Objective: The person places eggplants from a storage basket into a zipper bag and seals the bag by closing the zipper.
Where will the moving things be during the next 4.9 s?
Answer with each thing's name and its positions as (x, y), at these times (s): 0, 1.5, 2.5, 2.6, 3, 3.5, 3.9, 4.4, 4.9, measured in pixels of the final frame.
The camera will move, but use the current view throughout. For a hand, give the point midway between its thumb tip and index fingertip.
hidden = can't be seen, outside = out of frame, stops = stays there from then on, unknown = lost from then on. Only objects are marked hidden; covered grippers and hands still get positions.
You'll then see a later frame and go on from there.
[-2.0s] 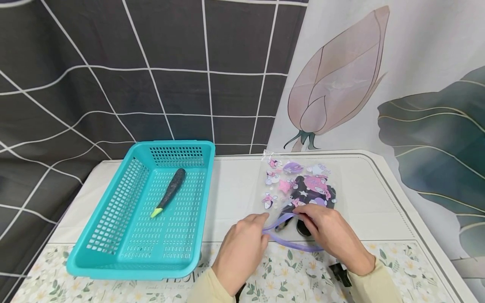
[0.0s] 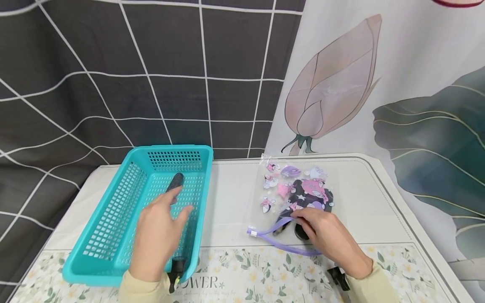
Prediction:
dark purple eggplant with green stem: (174, 186) (174, 186) (174, 186) (174, 186) (174, 186) (174, 186) (174, 186) (170, 196) (170, 196)
left hand: (187, 197) (167, 207) (165, 215) (166, 216) (165, 218) (162, 215) (160, 212) (160, 210) (159, 215)

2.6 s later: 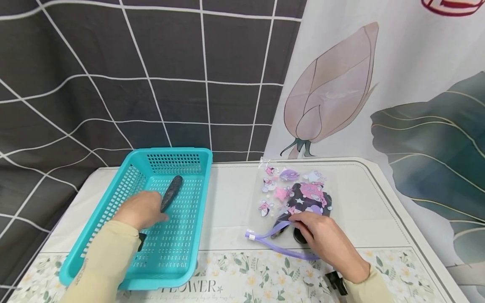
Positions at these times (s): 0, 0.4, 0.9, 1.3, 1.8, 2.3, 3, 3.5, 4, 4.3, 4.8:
dark purple eggplant with green stem: (168, 197) (168, 197) (168, 197) (168, 197) (169, 198) (169, 198) (164, 199) (158, 199) (152, 198) stops
left hand: (164, 218) (164, 220) (160, 217) (158, 214) (158, 213) (158, 217) (155, 218) (147, 219) (140, 220) stops

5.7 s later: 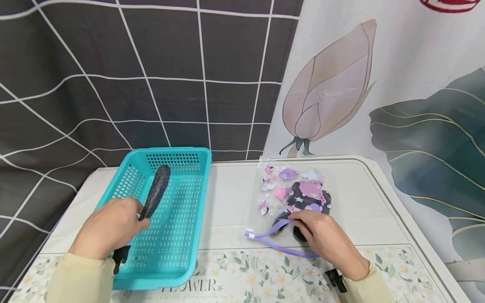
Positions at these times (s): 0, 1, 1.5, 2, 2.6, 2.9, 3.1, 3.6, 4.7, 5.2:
dark purple eggplant with green stem: (154, 196) (176, 202) (190, 207) (203, 215) (220, 229) (224, 234) (228, 238) (243, 248) (260, 261) (261, 259)
left hand: (144, 223) (166, 226) (179, 233) (192, 243) (208, 253) (212, 259) (214, 267) (225, 279) (243, 297) (247, 298)

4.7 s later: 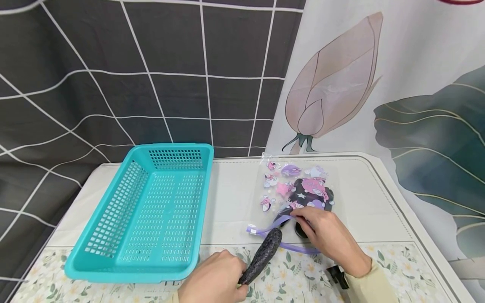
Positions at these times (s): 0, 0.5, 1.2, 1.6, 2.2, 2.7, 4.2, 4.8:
dark purple eggplant with green stem: (261, 257) (263, 255) (267, 246) (268, 237) (267, 230) (269, 223) (274, 214) (276, 211)
left hand: (245, 292) (249, 293) (262, 283) (265, 272) (268, 260) (270, 248) (271, 239) (272, 235)

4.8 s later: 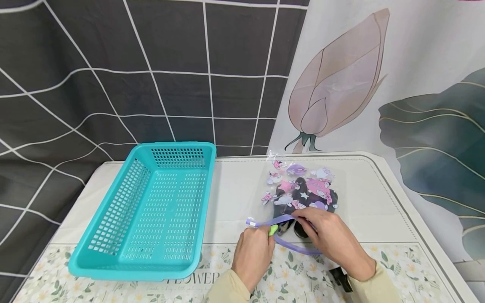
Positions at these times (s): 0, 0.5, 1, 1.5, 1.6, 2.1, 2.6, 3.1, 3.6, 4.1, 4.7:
left hand: (274, 234) (275, 234) (276, 235) (278, 237) (277, 237) (263, 221) (248, 218) (249, 222) (255, 227) (261, 234) (267, 239)
right hand: (299, 220) (299, 220) (299, 220) (299, 220) (299, 220) (298, 221) (297, 223) (295, 226) (283, 231) (273, 240) (272, 243)

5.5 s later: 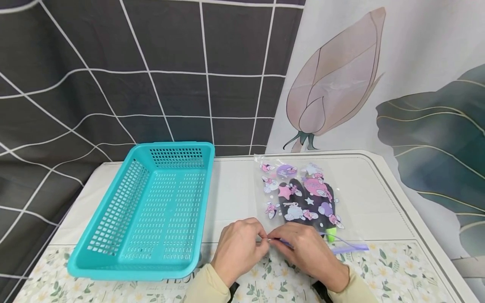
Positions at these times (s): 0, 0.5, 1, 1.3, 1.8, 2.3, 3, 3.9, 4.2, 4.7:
clear cartoon-print bag with purple zipper: (302, 203) (302, 202) (301, 202) (300, 202) (299, 202) (298, 201) (298, 200) (297, 197) stops
left hand: (268, 242) (267, 245) (265, 245) (263, 241) (261, 240) (260, 239) stops
right hand: (271, 242) (271, 242) (275, 242) (278, 240) (280, 237) (286, 236) (290, 231) (299, 228) (302, 228) (307, 226)

